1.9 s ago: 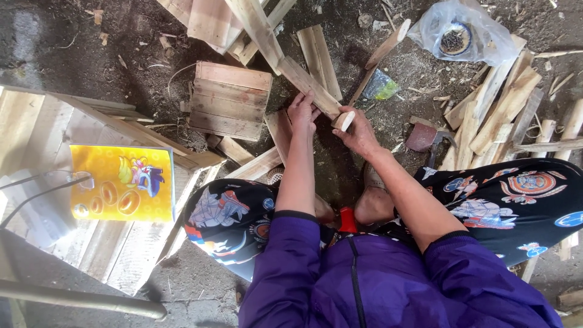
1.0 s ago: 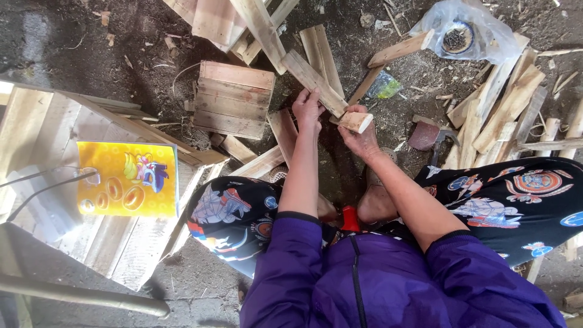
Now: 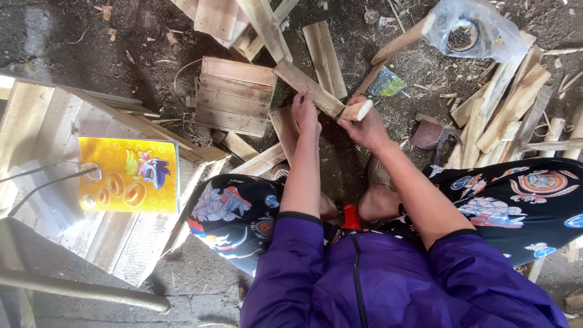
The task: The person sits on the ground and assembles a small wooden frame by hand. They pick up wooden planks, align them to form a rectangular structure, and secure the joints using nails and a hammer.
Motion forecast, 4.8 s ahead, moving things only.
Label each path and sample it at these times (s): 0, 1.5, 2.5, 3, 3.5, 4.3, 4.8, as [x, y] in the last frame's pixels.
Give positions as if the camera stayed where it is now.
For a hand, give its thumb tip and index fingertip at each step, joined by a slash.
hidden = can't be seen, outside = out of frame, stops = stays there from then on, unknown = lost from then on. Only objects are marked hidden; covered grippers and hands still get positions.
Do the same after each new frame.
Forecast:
U-shaped wooden frame: [368, 80] [399, 53] [397, 49] [392, 47] [388, 54] [381, 59] [372, 77]
short pale wooden plank: [309, 89] [336, 108] [341, 112] hidden hidden hidden hidden
left hand: [308, 91]/[305, 92] [341, 108]/[338, 110] [347, 109]/[348, 105] [352, 109]/[351, 102] [340, 112]/[337, 100] [364, 82]/[356, 66] [356, 88]/[353, 69]
right hand: [340, 123]/[350, 105] [358, 107]/[363, 94] [336, 114]/[343, 90] [331, 111]/[338, 85] [331, 113]/[336, 88] [331, 86]/[335, 73] [382, 63]/[385, 43]

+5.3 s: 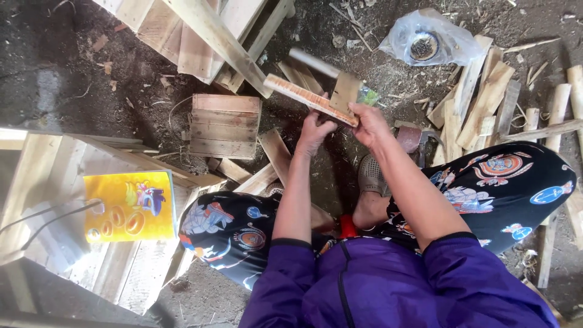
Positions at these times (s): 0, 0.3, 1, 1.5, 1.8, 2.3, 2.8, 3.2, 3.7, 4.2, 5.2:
U-shaped wooden frame: [345, 93] [361, 81] [364, 76] [360, 72] [358, 72] [354, 70] [348, 71] [342, 66] [342, 58] stops
left hand: [339, 126]/[328, 95] [328, 120]/[328, 110] [341, 123]/[327, 91] [340, 124]/[334, 111] [341, 124]/[336, 113] [325, 135]/[323, 134] [332, 131]/[329, 108] [332, 121]/[327, 102] [334, 113]/[328, 98] [336, 113]/[332, 90] [338, 109]/[333, 90]
right hand: [351, 104]/[354, 106] [358, 101]/[361, 98] [359, 100]/[363, 93] [360, 98]/[364, 90] [358, 100]/[362, 92] [355, 98]/[358, 91] [354, 98]/[356, 91] [357, 92]/[364, 77] [454, 56]/[447, 55] [423, 47]/[417, 55] [424, 39]/[422, 43]

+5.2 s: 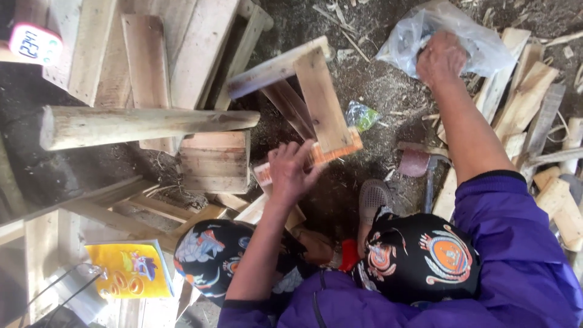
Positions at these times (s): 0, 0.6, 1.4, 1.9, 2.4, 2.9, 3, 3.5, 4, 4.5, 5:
U-shaped wooden frame: [322, 100] [324, 100] [326, 101] [321, 122] [321, 130] [324, 122] stops
yellowish wooden plank: [526, 102] [526, 102] [526, 102] [526, 102] [526, 102] [526, 102] [526, 102] [526, 102] [512, 118] [365, 104] [344, 91]
small metal nail: hidden hidden [399, 83] [331, 148] hidden hidden hidden hidden hidden hidden hidden
left hand: [323, 165]/[314, 144] [321, 165]/[313, 144] [324, 162]/[318, 144] [320, 174]/[312, 153] [320, 185]/[310, 172] [321, 183]/[314, 162] [320, 183]/[314, 161] [318, 181]/[311, 160] [318, 186]/[309, 165] stops
right hand: [435, 46]/[433, 52] [422, 52]/[424, 51] [405, 85]/[398, 83] [330, 152]/[332, 155] [417, 132]/[413, 135] [529, 165]/[522, 159] [501, 159]/[504, 157] [481, 150]/[517, 159] [486, 153]/[495, 164] [376, 112]/[377, 118] [357, 78]/[353, 97]

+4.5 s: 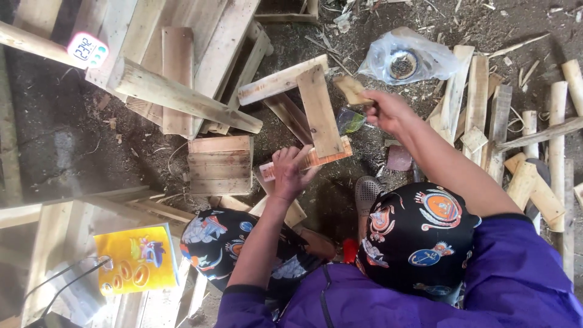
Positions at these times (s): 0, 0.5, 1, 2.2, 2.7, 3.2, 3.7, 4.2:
yellowish wooden plank: [353, 91] [336, 82] [335, 79] [332, 81] [375, 87] [373, 150] [385, 137] [385, 137]
right hand: [362, 91]/[363, 99] [345, 68]/[343, 86] [345, 83]/[345, 78] [348, 90]/[346, 87] [386, 76]/[389, 78] [385, 124]/[403, 124] [326, 132]/[329, 130] [325, 128]/[327, 129]

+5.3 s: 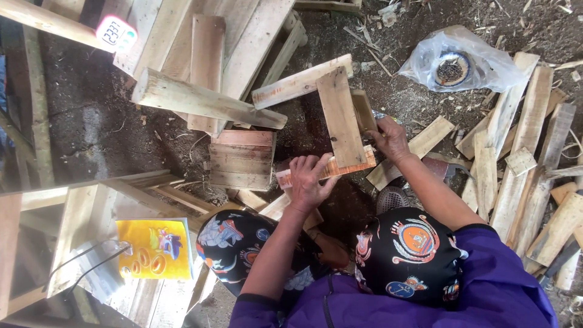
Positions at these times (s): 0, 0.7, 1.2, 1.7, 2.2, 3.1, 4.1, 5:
U-shaped wooden frame: [341, 117] [339, 114] [342, 115] [339, 114] [342, 116] [347, 113] [347, 116] [358, 116]
brownish wooden plank: [363, 113] [357, 98] [357, 100] [357, 102] [358, 102] [363, 99] hidden hidden
left hand: [335, 177]/[329, 156] [333, 174]/[328, 154] [334, 175]/[328, 155] [333, 174]/[328, 153] [333, 174]/[329, 155] [335, 173]/[331, 153] [340, 176]/[335, 152] [347, 175]/[336, 160]
right hand: [366, 132]/[373, 129] [356, 118]/[364, 116] [356, 119]/[364, 117] [357, 118]/[363, 116] [356, 115]/[361, 116] [368, 116]/[371, 99] [348, 153]/[362, 154] [367, 149]/[379, 146]

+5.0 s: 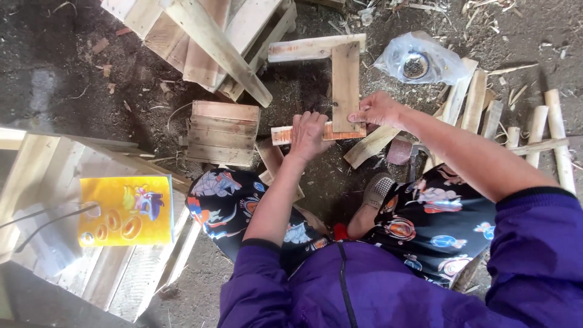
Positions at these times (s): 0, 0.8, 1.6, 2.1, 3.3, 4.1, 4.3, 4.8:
U-shaped wooden frame: [345, 87] [338, 82] [337, 80] [337, 79] [333, 75] [338, 80] stops
left hand: [332, 143]/[324, 127] [327, 143]/[323, 121] [324, 142]/[323, 121] [327, 141]/[324, 121] [325, 134]/[324, 127] [332, 136]/[327, 130] [332, 136]/[330, 129] [300, 112]/[295, 111]
right hand: [352, 119]/[361, 118] [357, 115]/[344, 109] [332, 132]/[333, 132] [334, 127]/[336, 130] [333, 127]/[332, 125] [339, 129]/[339, 125] stops

